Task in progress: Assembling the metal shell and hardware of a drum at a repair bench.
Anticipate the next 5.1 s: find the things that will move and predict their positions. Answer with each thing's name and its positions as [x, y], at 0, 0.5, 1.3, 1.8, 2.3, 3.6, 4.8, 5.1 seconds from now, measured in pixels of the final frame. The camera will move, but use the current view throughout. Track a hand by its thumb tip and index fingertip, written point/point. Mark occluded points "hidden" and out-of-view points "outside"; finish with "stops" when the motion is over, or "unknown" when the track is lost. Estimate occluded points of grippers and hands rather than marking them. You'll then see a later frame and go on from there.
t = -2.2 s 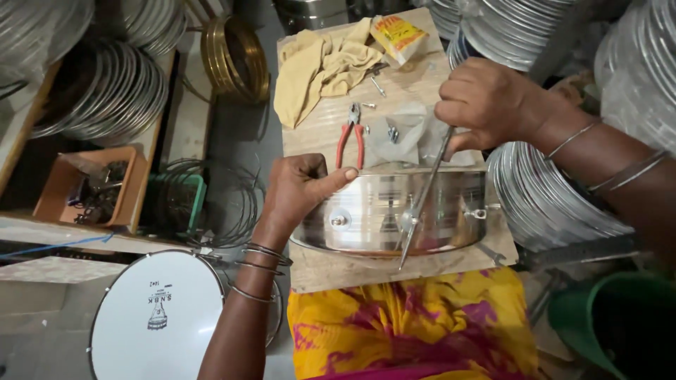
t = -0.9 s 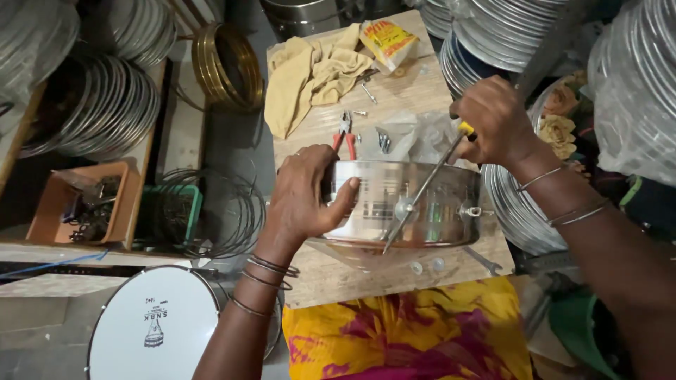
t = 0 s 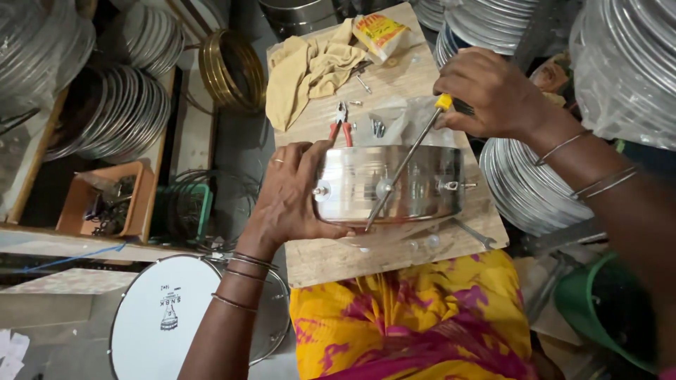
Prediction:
shiny metal drum shell: [382, 187] [378, 179] [380, 177] [377, 178] [379, 169] [365, 159] [341, 217] [318, 202]
long yellow-handled screwdriver: [418, 142] [416, 138] [463, 124] [481, 148] [483, 185] [377, 243] [338, 272] [433, 302]
left hand: [349, 233]/[325, 138] [350, 227]/[326, 133] [352, 223]/[336, 133] [351, 224]/[328, 123] [362, 218]/[336, 119] [372, 197]/[313, 121] [337, 217]/[319, 188] [312, 191]/[284, 193]
right hand: [436, 122]/[442, 88] [430, 121]/[446, 89] [484, 105]/[505, 74] [499, 147]/[516, 124] [509, 200]/[524, 199] [377, 257]/[363, 279] [344, 288]/[356, 303] [411, 304]/[423, 307]

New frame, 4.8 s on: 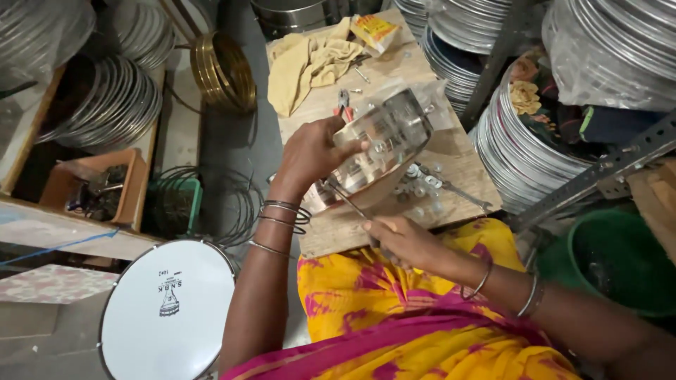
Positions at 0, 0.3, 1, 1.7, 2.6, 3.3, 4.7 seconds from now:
shiny metal drum shell: [368, 153] [345, 143] [337, 143] [336, 149] [326, 145] [327, 143] [358, 169]
long yellow-handled screwdriver: [360, 213] [446, 239] [375, 128] [433, 94] [417, 120] [419, 124] [272, 103]
left hand: [366, 148]/[345, 130] [341, 129]/[312, 137] [368, 142]/[348, 148] [315, 115]/[302, 129] [281, 97]/[275, 122] [283, 95]/[276, 118] [321, 117]/[324, 138]
right hand: [369, 224]/[377, 243] [427, 241]/[436, 247] [383, 150]/[398, 160] [453, 142]/[439, 107] [463, 142]/[449, 117] [460, 148]/[451, 124] [285, 122]/[295, 92]

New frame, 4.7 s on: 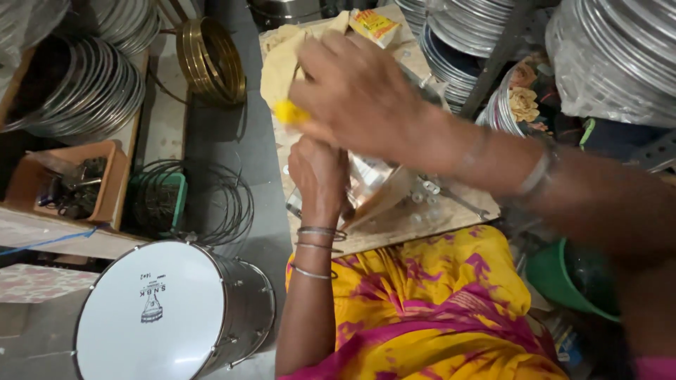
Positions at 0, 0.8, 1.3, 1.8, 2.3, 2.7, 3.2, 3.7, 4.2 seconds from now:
shiny metal drum shell: [370, 179] [327, 136] [333, 110] [346, 156] [341, 140] [353, 133] [353, 136] [366, 140] [387, 132]
long yellow-handled screwdriver: [290, 109] [406, 67] [317, 111] [351, 86] [366, 76] [382, 67] [399, 86] [424, 113] [421, 158]
left hand: [335, 123]/[335, 145] [243, 127]/[260, 156] [260, 127]/[264, 141] [296, 143]/[289, 174] [292, 152]/[275, 154] [331, 133]/[290, 139] [318, 125]/[280, 133] [330, 130]/[292, 136] [380, 129]/[331, 140]
right hand: [302, 129]/[316, 98] [459, 42]/[467, 34] [263, 182]/[270, 182] [224, 4]/outside outside/[354, 0] outside/[380, 11] [448, 45]/[455, 59] [444, 129]/[449, 117] [415, 180]/[411, 199]

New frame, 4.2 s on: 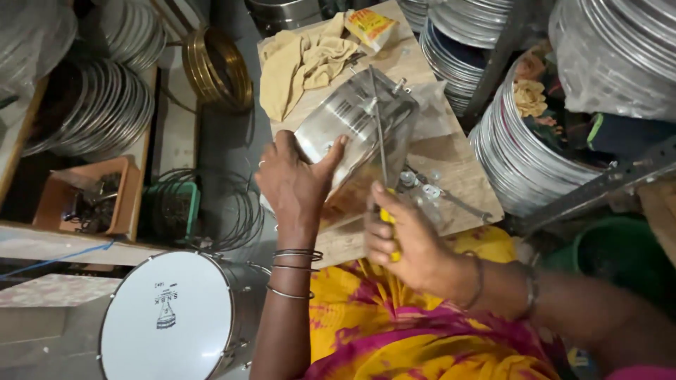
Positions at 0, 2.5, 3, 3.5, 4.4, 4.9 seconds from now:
shiny metal drum shell: [351, 142] [344, 166] [347, 169] [344, 165] [344, 153] [345, 148]
long yellow-handled screwdriver: [383, 167] hidden hidden [470, 74] [430, 101] [413, 121]
left hand: [344, 141]/[297, 154] [313, 156]/[293, 115] [314, 159]/[295, 118] [311, 157]/[290, 115] [314, 146]/[282, 107] [308, 138]/[277, 104]

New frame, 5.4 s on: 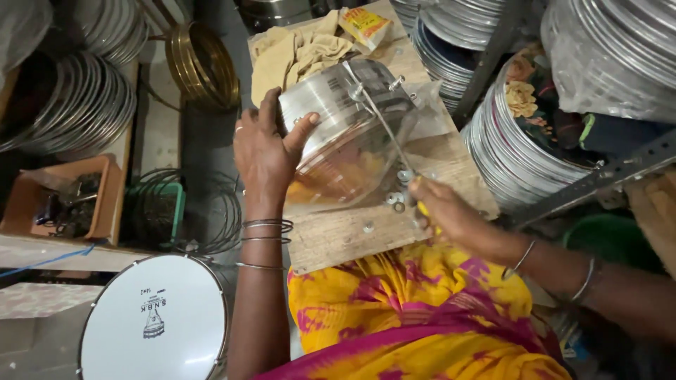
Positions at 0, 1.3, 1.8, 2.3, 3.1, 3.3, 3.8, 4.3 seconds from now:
shiny metal drum shell: [340, 132] [340, 157] [339, 156] [349, 157] [353, 156] [354, 156] [354, 162] [351, 171]
long yellow-handled screwdriver: [396, 148] [497, 104] [460, 91] [451, 82] [437, 93] [423, 90] [401, 122] [398, 137]
left hand: [320, 118]/[277, 89] [291, 136]/[279, 102] [291, 135]/[278, 100] [298, 141]/[285, 103] [304, 142]/[291, 103] [306, 142]/[293, 102] [315, 157]/[288, 130] [314, 163]/[284, 141]
right hand: [413, 184]/[410, 205] [572, 113]/[566, 85] [526, 84]/[513, 61] [513, 54]/[493, 39] [493, 56]/[478, 43] [479, 50]/[467, 45] [436, 95]/[432, 61] [420, 114]/[427, 86]

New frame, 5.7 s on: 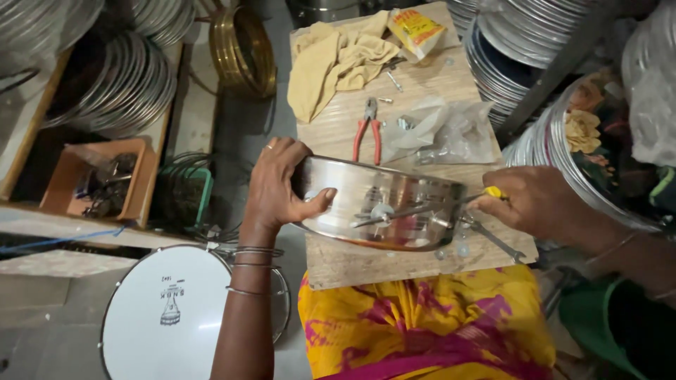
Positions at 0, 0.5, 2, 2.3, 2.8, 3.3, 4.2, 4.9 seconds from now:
shiny metal drum shell: [378, 205] [386, 202] [420, 138] [421, 138] [424, 148] [416, 162] [411, 163] [391, 212]
long yellow-handled screwdriver: [444, 205] [491, 170] [471, 146] [477, 129] [499, 105] [483, 155] [484, 147] [449, 230]
left hand: [334, 193]/[306, 164] [347, 204]/[316, 171] [401, 165]/[352, 80] [407, 156]/[360, 72] [401, 150]/[366, 79] [384, 135]/[347, 133] [383, 136]/[343, 137] [359, 239]/[332, 206]
right hand: [474, 209]/[487, 188] [498, 186]/[507, 173] [506, 151]/[517, 160] [498, 137]/[505, 140] [527, 111]/[557, 90] [540, 118]/[525, 156] [551, 134]/[545, 138] [510, 177]/[513, 192]

